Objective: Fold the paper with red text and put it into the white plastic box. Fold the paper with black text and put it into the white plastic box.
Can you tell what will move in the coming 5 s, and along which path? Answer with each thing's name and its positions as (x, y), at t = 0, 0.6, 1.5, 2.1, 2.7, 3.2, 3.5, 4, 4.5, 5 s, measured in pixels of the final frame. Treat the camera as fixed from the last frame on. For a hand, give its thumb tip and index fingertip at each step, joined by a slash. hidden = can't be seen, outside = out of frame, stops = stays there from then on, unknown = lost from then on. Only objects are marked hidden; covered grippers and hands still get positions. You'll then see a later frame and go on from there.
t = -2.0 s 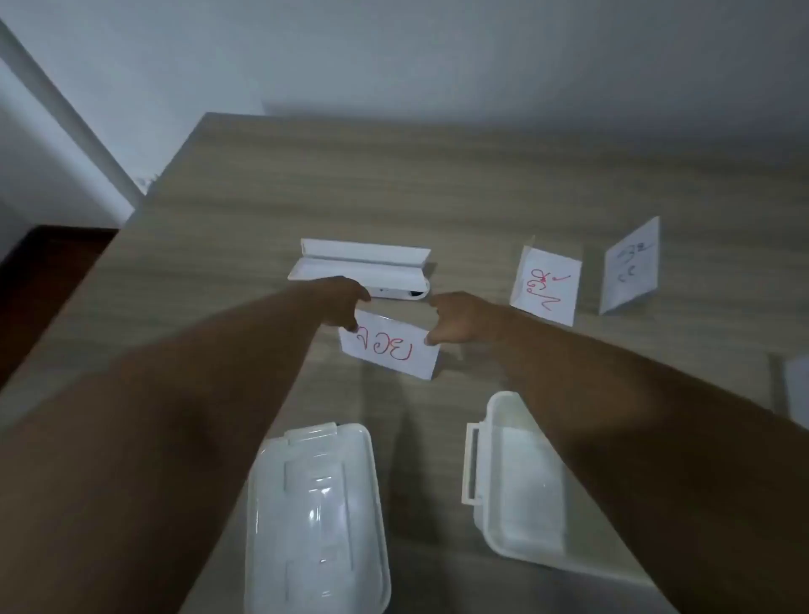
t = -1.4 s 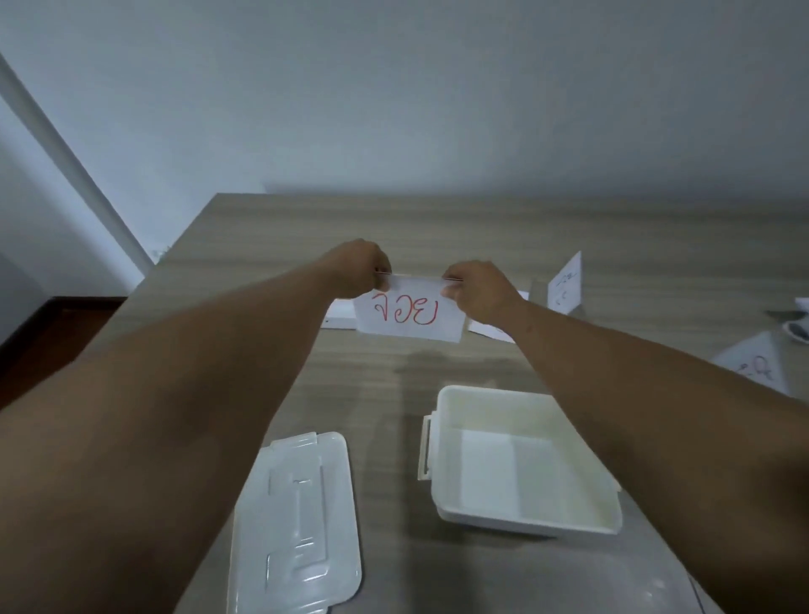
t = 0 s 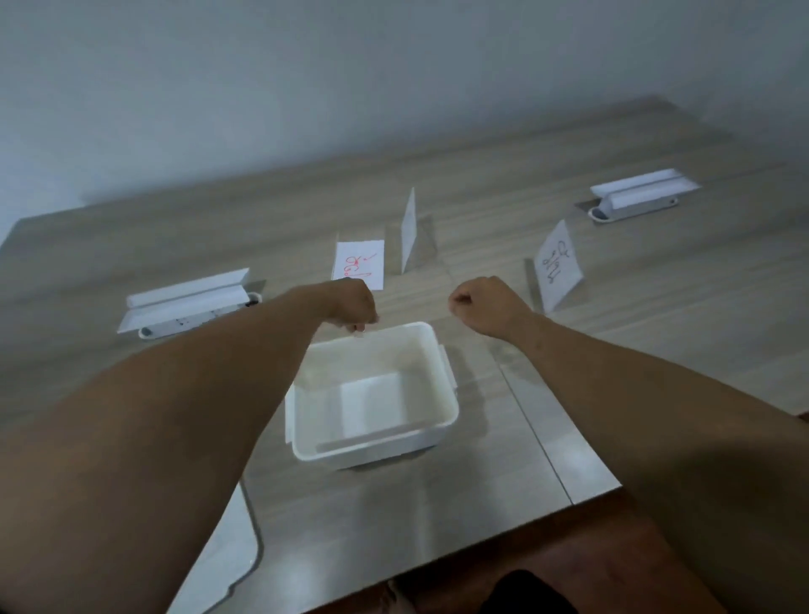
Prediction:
paper card with red text: (557, 266) (560, 259) (451, 244) (374, 407) (371, 423) (371, 423) (371, 423) (371, 423) (371, 423) hidden
paper card with black text: (408, 229) (408, 229) (408, 229) (408, 229) (408, 229) (408, 229) (415, 221) (396, 190) (364, 266) (384, 409)
left hand: (370, 320)/(367, 327) (513, 238)/(505, 239) (435, 221)/(430, 213) (342, 398)/(345, 395) (339, 304)/(334, 326) (360, 221)/(348, 242) (378, 228)/(372, 238) (376, 174)/(357, 134) (327, 241)/(323, 230) (350, 411)/(349, 407)
right hand: (458, 304)/(461, 319) (570, 258)/(584, 261) (487, 221)/(487, 217) (406, 381)/(405, 375) (397, 300)/(403, 316) (422, 222)/(423, 224) (420, 231)/(424, 234) (423, 187)/(429, 191) (393, 237)/(396, 230) (425, 392)/(422, 390)

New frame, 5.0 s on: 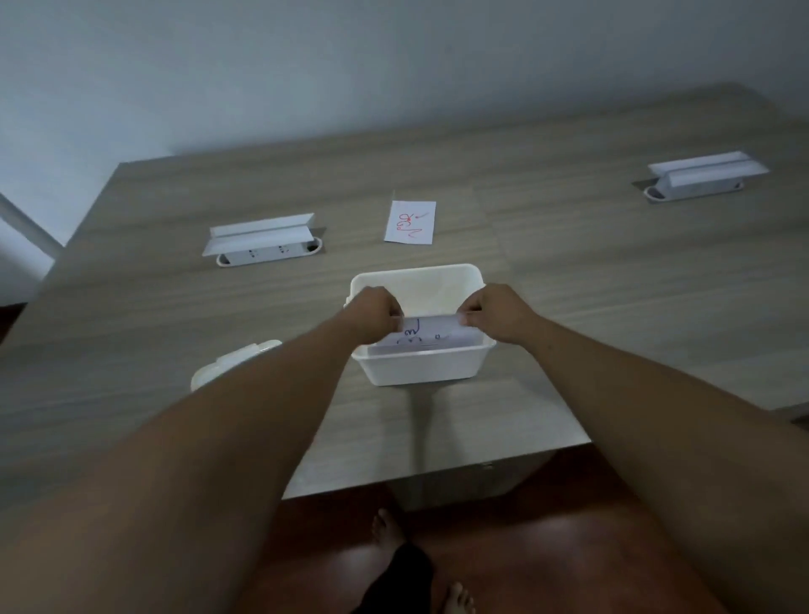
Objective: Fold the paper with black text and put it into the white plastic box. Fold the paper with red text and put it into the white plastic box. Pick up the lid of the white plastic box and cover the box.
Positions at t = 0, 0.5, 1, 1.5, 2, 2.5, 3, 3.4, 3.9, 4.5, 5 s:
paper card with red text: (411, 222) (411, 222) (411, 222) (411, 215) (411, 186) (403, 160) (416, 182) (413, 255) (424, 343) stops
white plastic box lid: (233, 363) (233, 363) (233, 363) (233, 363) (233, 363) (233, 363) (233, 363) (233, 363) (233, 363) (233, 363) (241, 411)
left hand: (398, 328)/(397, 327) (395, 269)/(388, 283) (375, 198)/(370, 212) (386, 222)/(386, 233) (376, 193)/(379, 197) (365, 144)/(365, 153) (355, 151)/(354, 169) (390, 212)/(391, 207) (394, 337)/(398, 336) (177, 395)/(182, 412) (201, 467)/(213, 459)
right hand: (465, 319)/(462, 319) (478, 268)/(464, 272) (455, 205)/(449, 211) (431, 219)/(430, 226) (425, 197)/(428, 197) (442, 155)/(443, 152) (455, 172)/(462, 182) (438, 225)/(440, 223) (451, 330)/(452, 338) (290, 340)/(295, 342) (293, 398)/(295, 393)

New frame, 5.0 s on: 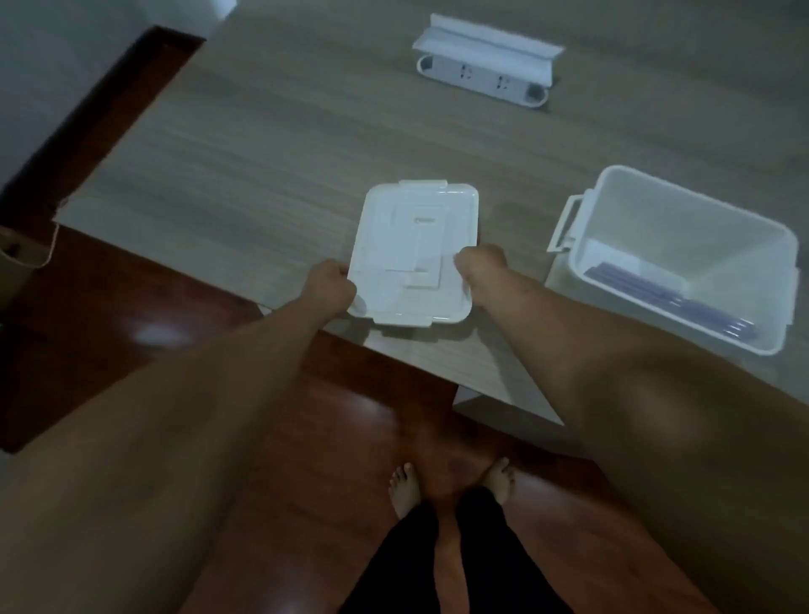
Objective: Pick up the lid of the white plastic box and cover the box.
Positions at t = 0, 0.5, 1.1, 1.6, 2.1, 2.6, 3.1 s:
white plastic box lid: (413, 253) (590, 68) (779, 163) (652, 246) (644, 253) (639, 238) (649, 213)
left hand: (344, 284)/(353, 282) (516, 113)/(509, 118) (712, 155)/(738, 119) (635, 230)/(590, 207) (627, 246)/(596, 242) (626, 215)/(590, 221) (677, 166)/(646, 133)
right hand: (456, 265)/(454, 261) (703, 79)/(680, 92) outside outside/(800, 250) (790, 268)/(764, 272) (805, 248)/(794, 256) outside

